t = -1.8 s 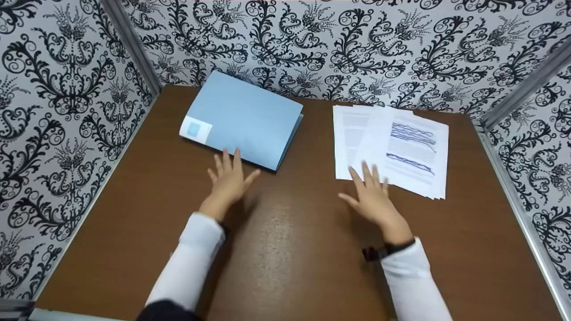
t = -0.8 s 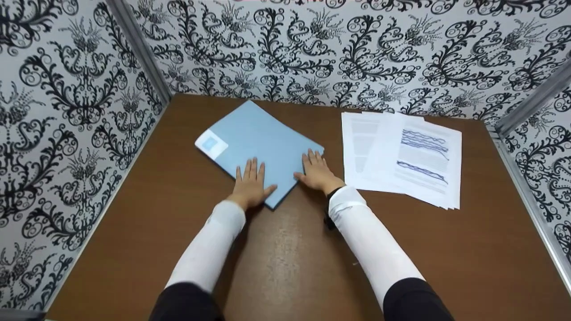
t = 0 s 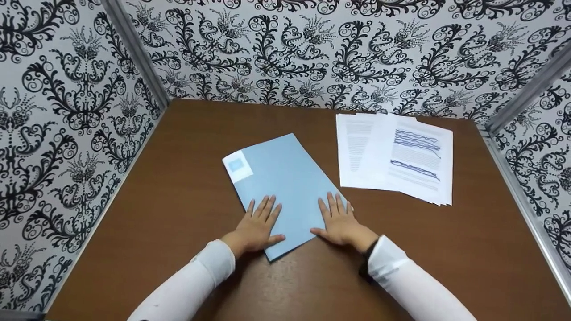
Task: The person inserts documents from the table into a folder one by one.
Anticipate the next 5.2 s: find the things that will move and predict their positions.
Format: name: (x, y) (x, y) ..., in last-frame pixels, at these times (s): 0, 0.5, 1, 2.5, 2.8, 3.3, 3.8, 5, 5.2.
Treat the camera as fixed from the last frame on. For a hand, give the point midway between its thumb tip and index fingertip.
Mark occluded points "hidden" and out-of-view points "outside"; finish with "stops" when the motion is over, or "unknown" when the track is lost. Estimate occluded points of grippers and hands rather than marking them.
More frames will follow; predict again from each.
light blue clip folder: (286, 193) (298, 205) (297, 206) (311, 200) (313, 197) (308, 194) (300, 196) (286, 195) (294, 195)
left hand: (284, 221) (290, 237) (289, 246) (295, 246) (291, 242) (281, 232) (262, 228) (252, 226) (259, 225)
right hand: (316, 215) (328, 239) (334, 248) (341, 255) (353, 240) (354, 235) (332, 236) (323, 232) (329, 234)

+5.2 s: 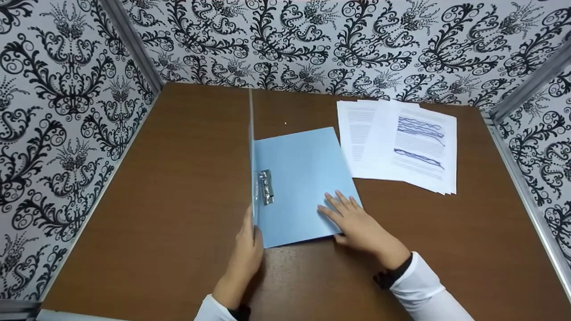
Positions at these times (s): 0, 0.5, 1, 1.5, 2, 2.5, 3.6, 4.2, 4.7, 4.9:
light blue clip folder: (293, 185) (312, 194) (312, 192) (296, 187) (293, 185) (286, 187) (278, 190) stops
left hand: (257, 216) (277, 213) (271, 206) (237, 178) (235, 186) (216, 202) (249, 217) (260, 212) (275, 194) (276, 188)
right hand: (328, 224) (340, 228) (341, 218) stops

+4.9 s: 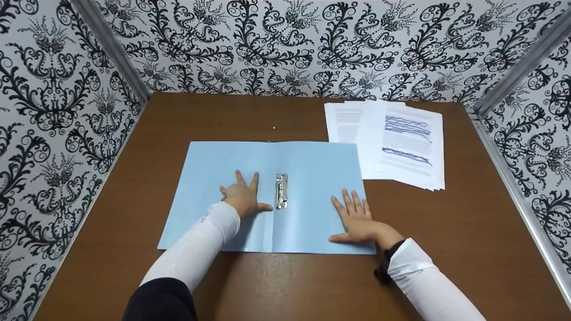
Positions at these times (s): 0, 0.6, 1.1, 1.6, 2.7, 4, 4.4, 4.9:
right hand: (332, 219) (333, 220) (333, 220) (331, 220) (284, 185) unknown

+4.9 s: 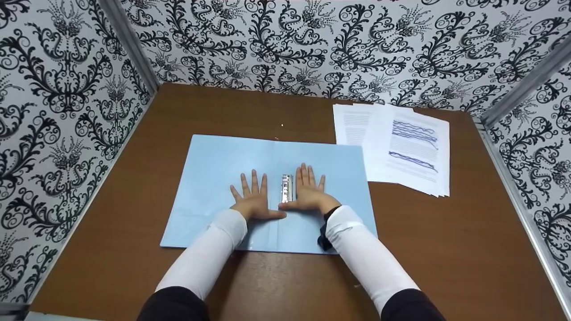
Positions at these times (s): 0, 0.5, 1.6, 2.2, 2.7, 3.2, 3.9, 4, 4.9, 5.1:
right hand: (290, 189) (290, 188) (291, 186) (287, 182) (283, 192) (284, 187) (285, 164) stops

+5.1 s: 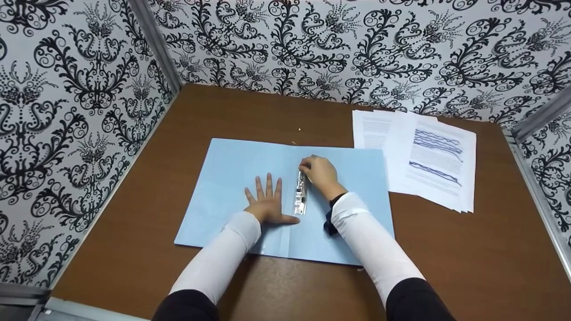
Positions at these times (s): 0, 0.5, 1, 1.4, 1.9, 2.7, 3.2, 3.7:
right hand: (301, 169) (302, 169) (318, 162) (387, 157) (465, 183) (460, 197) (460, 199) (466, 198)

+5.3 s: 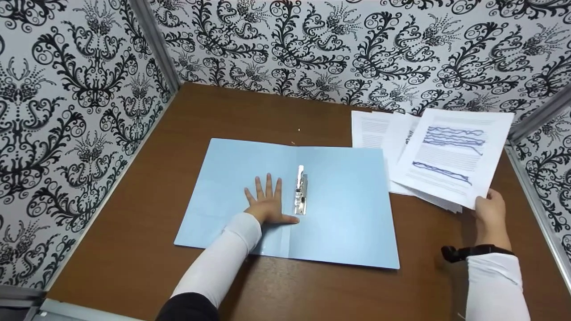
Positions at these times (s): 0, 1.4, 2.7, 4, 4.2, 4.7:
printed sheet with two blue scribbled blocks: (451, 157) (372, 174) (342, 202) stops
right hand: (482, 197) (415, 212) (385, 236) (389, 232) (391, 229) (435, 189)

